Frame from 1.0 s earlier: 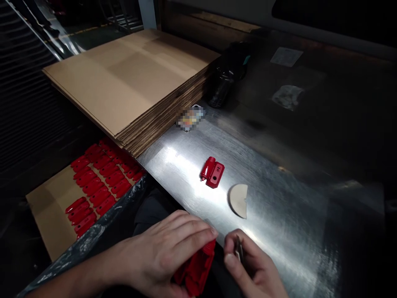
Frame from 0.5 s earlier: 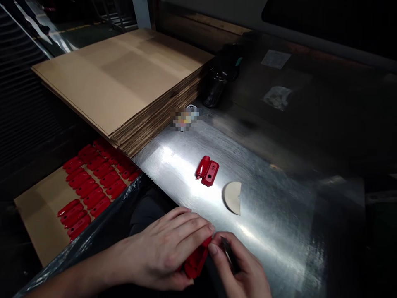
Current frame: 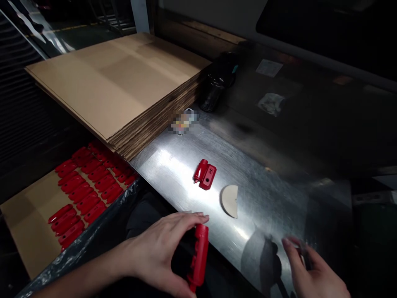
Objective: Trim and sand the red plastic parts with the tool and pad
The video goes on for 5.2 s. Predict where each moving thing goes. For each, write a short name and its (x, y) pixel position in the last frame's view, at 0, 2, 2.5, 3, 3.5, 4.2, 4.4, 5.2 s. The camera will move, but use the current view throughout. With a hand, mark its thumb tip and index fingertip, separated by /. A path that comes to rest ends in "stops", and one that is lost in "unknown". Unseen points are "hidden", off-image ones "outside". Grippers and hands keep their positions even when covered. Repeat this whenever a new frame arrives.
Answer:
red plastic part: (199, 255) (176, 203) (181, 196) (188, 199) (186, 197) (185, 195) (183, 195) (180, 197)
half-round beige sanding pad: (230, 200) hidden hidden (219, 225) (209, 223) (210, 219) (206, 219) (238, 204)
left hand: outside/(205, 219) (157, 185)/(194, 188) (161, 187)/(188, 185) (192, 222)/(177, 178) (197, 220)/(177, 180) (192, 219)/(175, 178) (192, 218)/(175, 178) (175, 202)/(175, 177)

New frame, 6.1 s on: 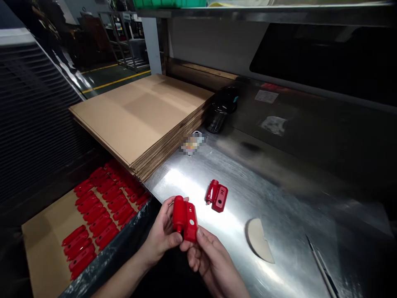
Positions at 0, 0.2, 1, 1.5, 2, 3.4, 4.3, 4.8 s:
red plastic part: (185, 219) (190, 225) (201, 232) (200, 232) (197, 236) (183, 181) stops
red plastic part: (216, 195) (216, 195) (216, 195) (216, 195) (216, 195) (217, 199) (228, 257) (218, 263)
slim metal trimming tool: (323, 269) (323, 269) (323, 269) (323, 269) (323, 269) (323, 269) (323, 269) (334, 262)
left hand: (180, 235)/(178, 198) (183, 251)/(179, 199) (194, 245)/(186, 207) (192, 243)/(190, 209) (188, 254)/(191, 210) (185, 209)/(188, 204) outside/(225, 224) outside/(222, 229)
right hand: (196, 225)/(183, 236) (204, 233)/(185, 243) (217, 240)/(202, 275) (208, 261)/(190, 251) (208, 263)/(189, 259) (212, 214)/(225, 185) (301, 255)/(295, 247) (320, 257)/(311, 254)

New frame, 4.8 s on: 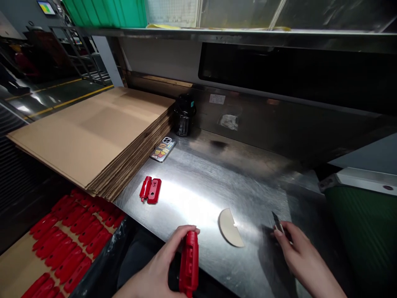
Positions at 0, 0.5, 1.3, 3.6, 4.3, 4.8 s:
red plastic part: (189, 263) (191, 270) (196, 278) (189, 271) (187, 241) (179, 221)
half-round beige sanding pad: (230, 228) (230, 228) (230, 228) (230, 228) (230, 228) (223, 223)
slim metal trimming tool: (280, 229) (262, 236) (210, 255) hidden (259, 223) (267, 240)
left hand: outside/(192, 228) outside/(200, 234) outside/(202, 233) outside/(204, 237) (185, 278)/(184, 212) (175, 227)/(172, 202)

